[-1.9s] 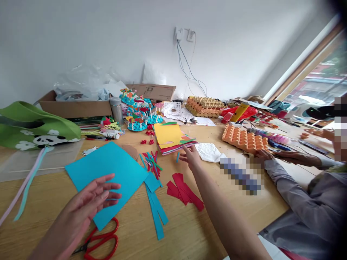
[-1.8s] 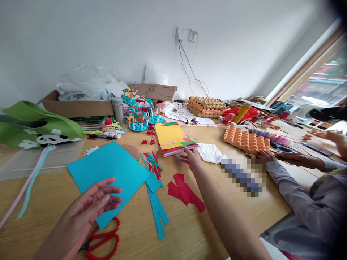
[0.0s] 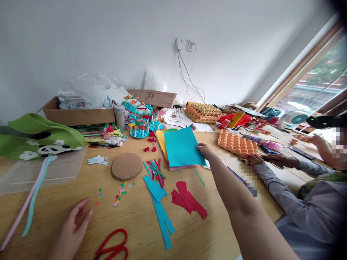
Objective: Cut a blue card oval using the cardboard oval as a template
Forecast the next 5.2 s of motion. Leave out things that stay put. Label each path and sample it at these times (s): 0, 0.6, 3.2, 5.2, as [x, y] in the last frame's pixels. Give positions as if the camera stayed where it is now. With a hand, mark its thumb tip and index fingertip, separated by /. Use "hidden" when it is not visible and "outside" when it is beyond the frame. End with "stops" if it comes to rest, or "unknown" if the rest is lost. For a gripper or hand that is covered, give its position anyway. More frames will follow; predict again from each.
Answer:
blue card sheet: [183, 147] [176, 152] stops
red-handled scissors: [111, 248] [111, 248] [47, 185] [49, 184]
bunch of red paper strips: [188, 200] [177, 196] [166, 200] [166, 200]
right hand: [195, 144]/[196, 145] [170, 202]/[175, 184] [67, 174]/[77, 172] [121, 150]/[121, 149]

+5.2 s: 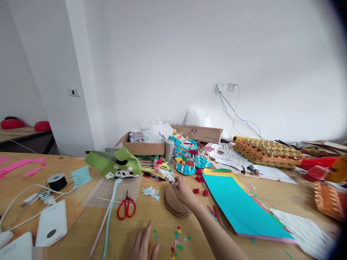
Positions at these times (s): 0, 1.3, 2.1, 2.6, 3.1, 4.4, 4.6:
small white glue bottle: [169, 177] [171, 252] [199, 227] [204, 227] stops
cardboard oval template: hidden hidden hidden hidden hidden [157, 212] [154, 223]
stack of cardboard ovals: [177, 201] [177, 201] [177, 201] [177, 201] [177, 201] [173, 218] [173, 232]
left hand: [152, 237]/[149, 221] [143, 231]/outside [147, 230]/[142, 236] [147, 213]/[147, 215] [146, 190]/[145, 186] [150, 211]/[148, 207] [144, 221]/[141, 211]
right hand: [173, 185]/[172, 183] [175, 237]/[174, 252] [192, 229]/[194, 224] [217, 227]/[217, 216] [216, 224]/[213, 217] [208, 233]/[213, 217] [186, 236]/[180, 242]

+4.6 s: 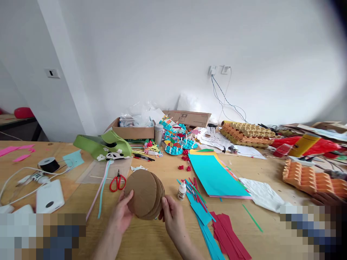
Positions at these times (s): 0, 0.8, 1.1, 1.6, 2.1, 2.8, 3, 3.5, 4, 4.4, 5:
cardboard oval template: [141, 192] [110, 189] [98, 199] [137, 199] [137, 198] [129, 193] [117, 189] [114, 190] [117, 192] [121, 194] [144, 211]
stack of cardboard ovals: [156, 197] [153, 191] [149, 196] [160, 194] [159, 193] [152, 203] [157, 175] [159, 171] stops
coloured paper dots: [158, 204] [158, 204] [158, 204] [158, 204] [158, 204] [158, 204] [158, 204] [157, 207] [155, 199] [153, 193] hidden
left hand: [133, 192]/[131, 185] [107, 194]/[109, 182] [114, 198]/[115, 187] [125, 191]/[122, 185] [124, 192]/[121, 188] [118, 192]/[115, 194] [109, 194]/[106, 194] [103, 194]/[101, 195] [107, 194]/[104, 195] [112, 194]/[109, 194] [136, 192]/[140, 194]
right hand: [165, 199]/[161, 203] [170, 193]/[166, 204] [166, 196]/[163, 207] [167, 195]/[164, 205] [167, 195]/[163, 204] [155, 197]/[154, 196] [165, 174]/[162, 177] [153, 214]/[162, 196] [134, 216]/[139, 194] [147, 218]/[149, 197] [157, 191]/[153, 199]

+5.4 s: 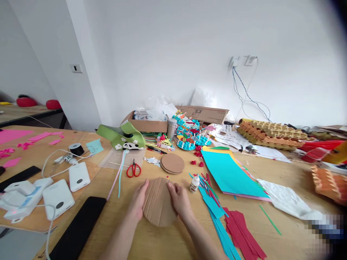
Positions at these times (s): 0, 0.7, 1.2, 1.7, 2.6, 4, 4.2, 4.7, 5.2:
cardboard oval template: [160, 201] [154, 226] [150, 217] stops
left hand: [149, 179]/[152, 182] [151, 252]/[151, 212] [154, 254]/[151, 210] [143, 255]/[149, 240] [143, 242]/[136, 221] [83, 241]/[73, 223] [74, 240]/[70, 220] [141, 235]/[145, 220] unknown
right hand: [168, 184]/[170, 194] [154, 252]/[157, 211] [145, 228]/[152, 194] [145, 227]/[146, 203] [141, 238]/[139, 211] [143, 232]/[140, 210] [144, 232]/[140, 210] [148, 224]/[141, 208] [156, 215]/[155, 198]

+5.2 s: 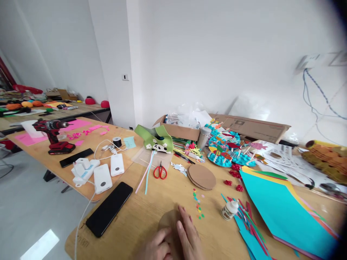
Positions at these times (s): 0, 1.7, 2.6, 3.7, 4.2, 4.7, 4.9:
small white glue bottle: [229, 210] [229, 210] [229, 210] [200, 196] [193, 186] [186, 183] [181, 185]

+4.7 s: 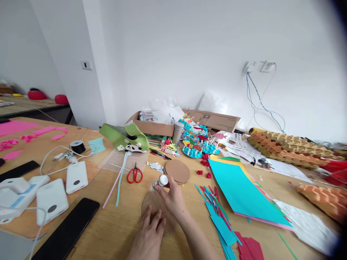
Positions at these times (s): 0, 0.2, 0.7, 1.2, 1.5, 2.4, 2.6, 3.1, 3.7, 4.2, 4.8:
small white glue bottle: [160, 183] [155, 187] [153, 189] [158, 184] [157, 185] [155, 188] [160, 184] [157, 187] [153, 189] [150, 196] [149, 197]
left hand: [154, 233]/[165, 220] [152, 236]/[165, 220] [153, 240]/[165, 219] [155, 239]/[165, 221] [154, 240]/[165, 219] [154, 240]/[166, 219] [154, 238]/[165, 220] [157, 239]/[166, 219] [155, 239]/[167, 218] [159, 234]/[166, 222] [158, 233]/[166, 224]
right hand: [156, 186]/[158, 185] [153, 189]/[155, 186] [153, 193]/[153, 188] [154, 190]/[155, 186] [154, 190]/[155, 186] [153, 192]/[155, 191] [157, 187]/[159, 187] [154, 191]/[156, 190] [151, 194]/[153, 193] [149, 201]/[150, 197] [148, 201]/[150, 198]

